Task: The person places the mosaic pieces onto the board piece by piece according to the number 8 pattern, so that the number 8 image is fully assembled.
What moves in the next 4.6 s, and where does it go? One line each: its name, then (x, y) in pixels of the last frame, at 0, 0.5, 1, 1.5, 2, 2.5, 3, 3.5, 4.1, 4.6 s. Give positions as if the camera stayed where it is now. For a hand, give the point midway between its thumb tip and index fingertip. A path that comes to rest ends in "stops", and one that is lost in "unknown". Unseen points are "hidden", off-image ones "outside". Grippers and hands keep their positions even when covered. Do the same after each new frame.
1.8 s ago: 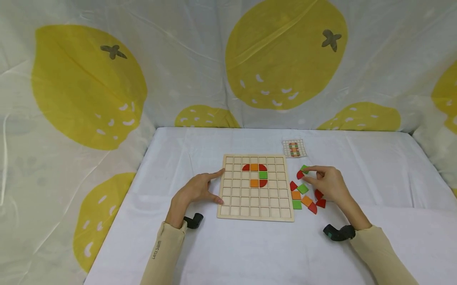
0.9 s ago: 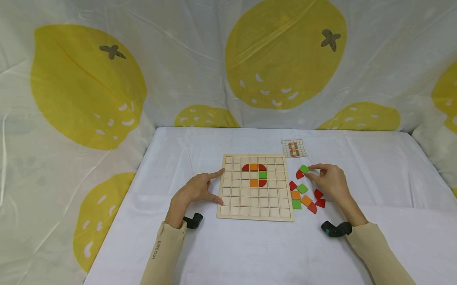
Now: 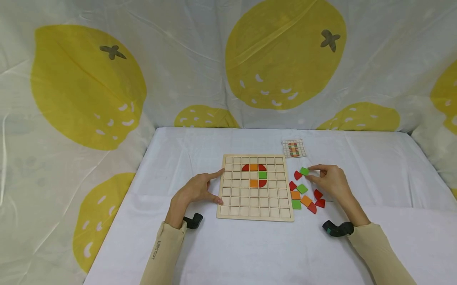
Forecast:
green square tile: (304, 171) (287, 169) (254, 175) (247, 175) stops
red quarter-circle tile: (297, 175) (297, 175) (297, 175) (297, 175) (297, 175) (297, 175) (297, 175) (298, 174) (294, 176) (279, 178)
right hand: (305, 174) (286, 172) (251, 176) (245, 175) (242, 175) (246, 175) (273, 174) (293, 177) (293, 179) (276, 180)

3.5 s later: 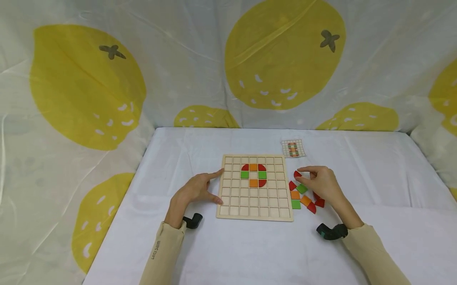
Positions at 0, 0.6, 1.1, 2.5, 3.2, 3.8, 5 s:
red quarter-circle tile: (297, 174) (294, 176) (278, 177) (247, 184) stops
right hand: (293, 176) (293, 178) (275, 180) (242, 185) (242, 183) (268, 179) (290, 186)

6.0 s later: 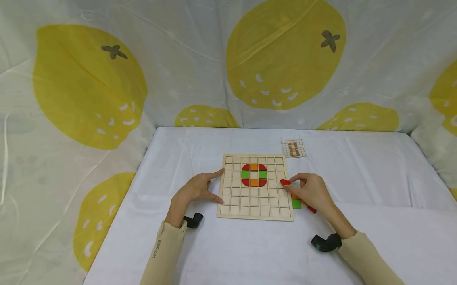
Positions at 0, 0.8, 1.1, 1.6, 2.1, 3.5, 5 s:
red quarter-circle tile: (285, 182) (267, 191) (265, 191) stops
orange square tile: (294, 196) (294, 196) (294, 196) (294, 196) (294, 196) (296, 191) (259, 191)
right hand: (283, 186) (263, 194) (261, 194) (260, 193) (286, 183) (296, 193) (257, 193)

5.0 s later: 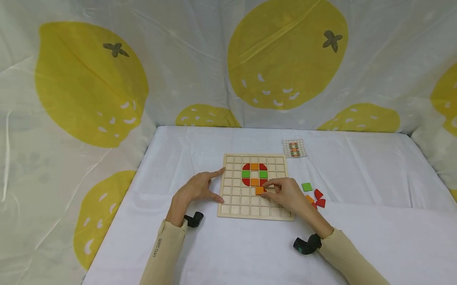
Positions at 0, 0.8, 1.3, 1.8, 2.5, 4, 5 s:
red quarter-circle tile: (318, 193) (318, 193) (318, 193) (319, 193) (319, 193) (320, 190) (271, 188)
right hand: (257, 192) (252, 192) (256, 190) (292, 189) (314, 194) (320, 192) (269, 190)

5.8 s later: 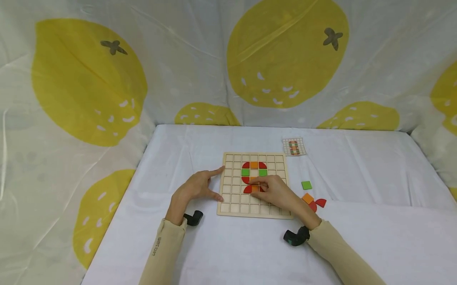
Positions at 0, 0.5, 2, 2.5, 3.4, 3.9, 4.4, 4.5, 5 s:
green square tile: (306, 185) (306, 185) (306, 185) (306, 185) (306, 185) (305, 186) (303, 185) (301, 185) (277, 192)
right hand: (245, 191) (242, 190) (280, 187) (302, 195) (309, 188) (305, 189) (301, 189) (298, 189) (274, 196)

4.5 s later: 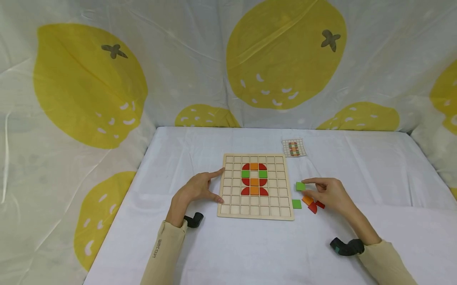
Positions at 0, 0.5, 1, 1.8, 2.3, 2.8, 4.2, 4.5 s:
green square tile: (301, 186) (277, 193) (269, 201) (264, 201) stops
right hand: (298, 190) (274, 197) (266, 204) (261, 203) (274, 199) (299, 198) (315, 203) (317, 205)

